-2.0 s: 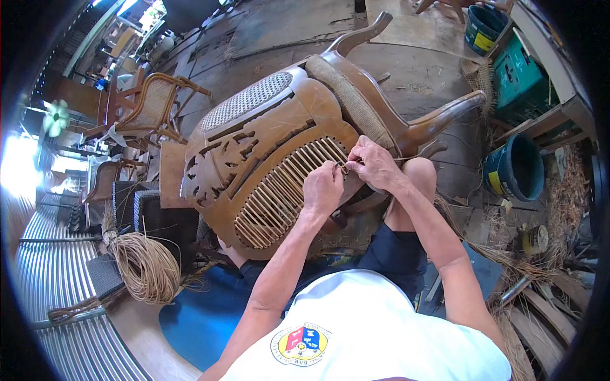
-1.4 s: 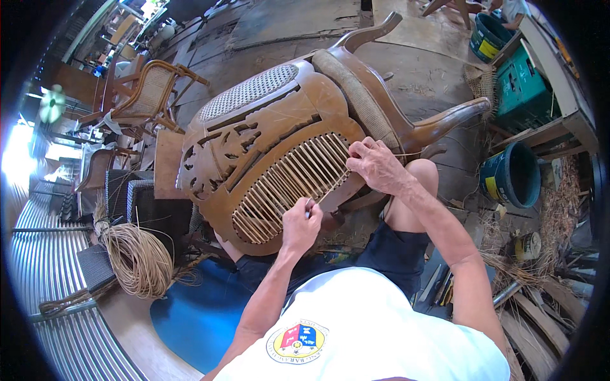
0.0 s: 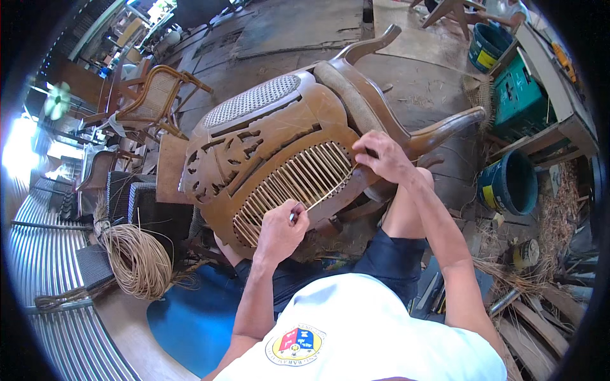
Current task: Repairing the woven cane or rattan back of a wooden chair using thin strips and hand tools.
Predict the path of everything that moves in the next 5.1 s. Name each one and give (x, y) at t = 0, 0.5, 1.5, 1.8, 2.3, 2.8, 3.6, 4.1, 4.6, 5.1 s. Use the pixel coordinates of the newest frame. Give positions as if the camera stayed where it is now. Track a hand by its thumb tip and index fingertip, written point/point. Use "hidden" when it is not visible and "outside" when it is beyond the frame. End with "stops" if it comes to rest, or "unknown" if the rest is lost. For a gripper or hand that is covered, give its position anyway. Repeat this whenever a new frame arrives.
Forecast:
thin rattan strip: (332, 190) (330, 188) (332, 191) (339, 186) (349, 173) (345, 173) stops
small metal blade tool: (293, 217) (290, 211) (298, 220) (301, 227) (308, 187) hidden hidden (317, 172) stops
left hand: (307, 213)/(304, 213) (296, 210)/(292, 212) (303, 217)/(299, 218) (311, 223)/(308, 222) (323, 181)/(322, 184) (332, 165)/(329, 174) (332, 169)/(330, 177) (330, 177)/(330, 183) (330, 168)/(329, 175) (329, 170)/(328, 176)
right hand: (360, 160)/(354, 152) (362, 167)/(368, 168) (364, 167)/(372, 167) (375, 162)/(376, 150) (348, 166)/(347, 167) (355, 169)/(357, 168) (357, 170)/(361, 170) (355, 169)/(359, 169) stops

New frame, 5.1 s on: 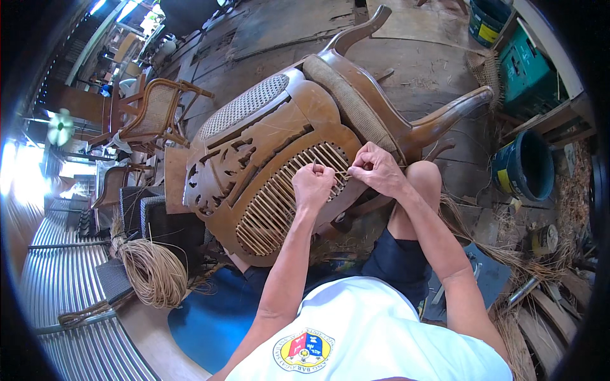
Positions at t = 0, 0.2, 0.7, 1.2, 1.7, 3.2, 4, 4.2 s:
small metal blade tool: (310, 176) (309, 177) (318, 174) (315, 157) (328, 173) (338, 179) stops
left hand: (327, 171)/(328, 177) (328, 177)/(331, 176) (317, 179)/(317, 187) (313, 161)/(308, 168) (328, 175)/(321, 180) (334, 182)/(329, 183) (336, 181)/(330, 183) (334, 186)/(327, 189)

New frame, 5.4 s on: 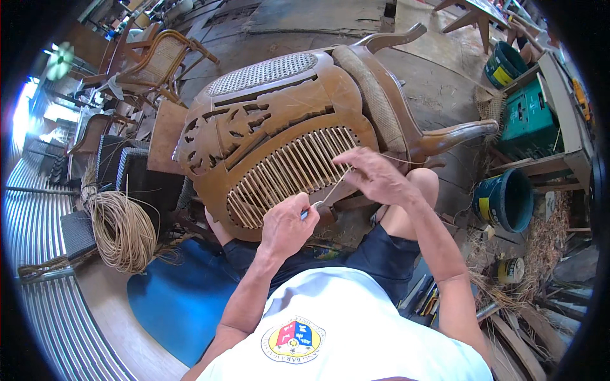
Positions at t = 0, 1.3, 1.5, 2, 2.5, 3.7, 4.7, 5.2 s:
thin rattan strip: (337, 184) (350, 160) (350, 160) (350, 166) (348, 168) (377, 156) stops
small metal blade tool: (310, 211) (335, 173) (335, 173) (337, 170) (337, 168) (215, 222) hidden hidden
left hand: (311, 207)/(301, 210) (331, 179)/(329, 180) (331, 179)/(329, 179) (333, 174)/(329, 175) (335, 172)/(330, 171) (221, 190)/(220, 196) (200, 211)/(203, 220) (192, 203)/(199, 215)
right hand: (351, 171)/(343, 162) (359, 158)/(360, 158) (359, 158)/(360, 158) (358, 161)/(360, 161) (356, 163)/(358, 163) (449, 259)/(453, 258) (423, 258)/(423, 259) (514, 218)/(518, 223)

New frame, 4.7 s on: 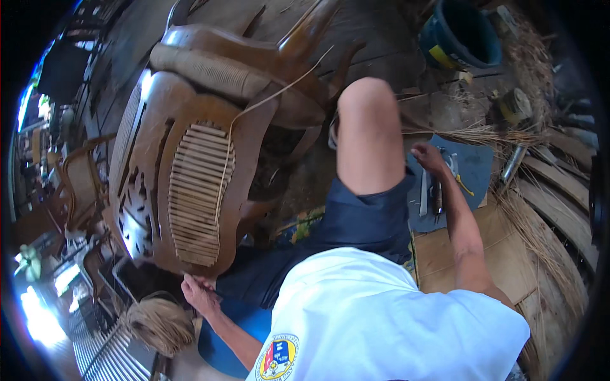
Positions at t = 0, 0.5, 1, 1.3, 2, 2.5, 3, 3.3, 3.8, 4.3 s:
small metal blade tool: hidden hidden hidden hidden hidden hidden (211, 296) (208, 283) (215, 290) (223, 300)
blue sponge: hidden hidden hidden hidden hidden (463, 45) outside (240, 112) (221, 91) (211, 246)
left hand: (183, 279)/(192, 282) (175, 277)/(188, 279) (167, 256)/(178, 260) (177, 246)/(187, 249) (190, 264)/(199, 266) (182, 298)/(190, 297) (189, 285)/(194, 281) (189, 273)/(197, 270) (200, 288)/(209, 286) (203, 290)/(215, 291)
right hand: (408, 151)/(410, 150) (476, 50)/(483, 52) (462, 38)/(479, 49) (455, 44)/(467, 41) (456, 51)/(455, 60) (457, 48)/(458, 43) outside (248, 112)/(233, 82) (229, 85)/(221, 51) (232, 237)/(210, 242)

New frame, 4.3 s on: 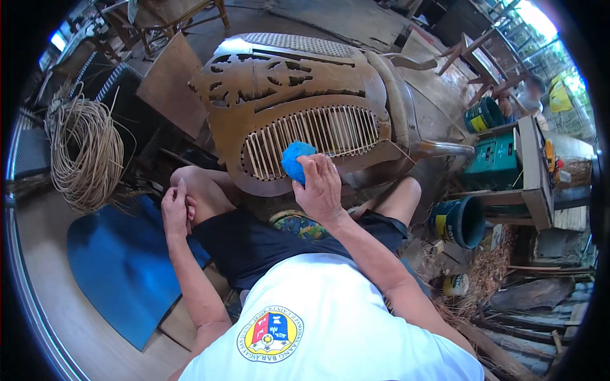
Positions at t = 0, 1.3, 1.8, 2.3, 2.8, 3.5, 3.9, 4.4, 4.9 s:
thin rattan strip: (385, 141) (385, 141) (385, 141) (385, 141) (385, 141) (364, 149) (367, 146) (369, 147) (343, 157)
small metal blade tool: (184, 208) hidden (174, 196) (164, 192) (169, 190) (339, 157) (346, 153) (343, 152) (300, 173)
blue sponge: (298, 161) (311, 159) (415, 240) (384, 233) (378, 232) hidden hidden hidden hidden
left hand: (182, 179)/(187, 193) (179, 185)/(184, 188) (170, 171)/(175, 180) (164, 167)/(168, 175) (168, 157)/(173, 168) (338, 160)/(332, 155) (345, 158)/(336, 153) (342, 154)/(330, 155) (302, 172)/(292, 175)
right hand: (302, 176)/(306, 158) (311, 171)/(328, 146) (413, 231)/(415, 233) (384, 230)/(391, 236) (400, 235)/(399, 239) (384, 151)/(386, 144) (385, 143)/(387, 150) (394, 150)/(396, 150) (376, 147)/(380, 149)

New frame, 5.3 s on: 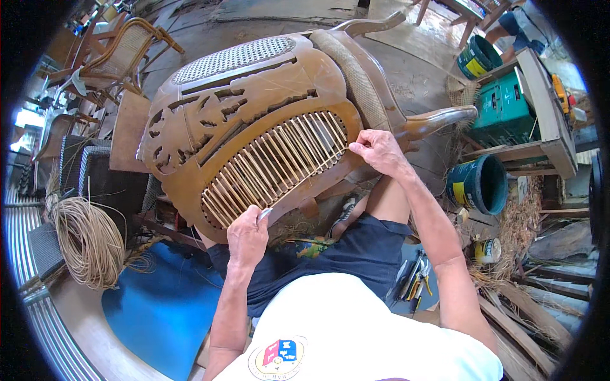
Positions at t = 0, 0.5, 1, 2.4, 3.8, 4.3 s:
thin rattan strip: (310, 177) (306, 182) (304, 183) (327, 163) (342, 169) (338, 159)
small metal blade tool: (264, 214) (259, 221) (256, 220) (233, 232) (246, 240) (241, 231)
left hand: (267, 211)/(259, 219) (264, 217)/(257, 224) (262, 217)/(253, 227) (241, 226)/(234, 236) (250, 235)/(243, 241) (248, 229)/(242, 234)
right hand: (353, 146)/(360, 147) (350, 149)/(357, 149) (345, 153)/(345, 150) (378, 100)/(388, 89) (390, 109)/(391, 107) (383, 104)/(386, 104)

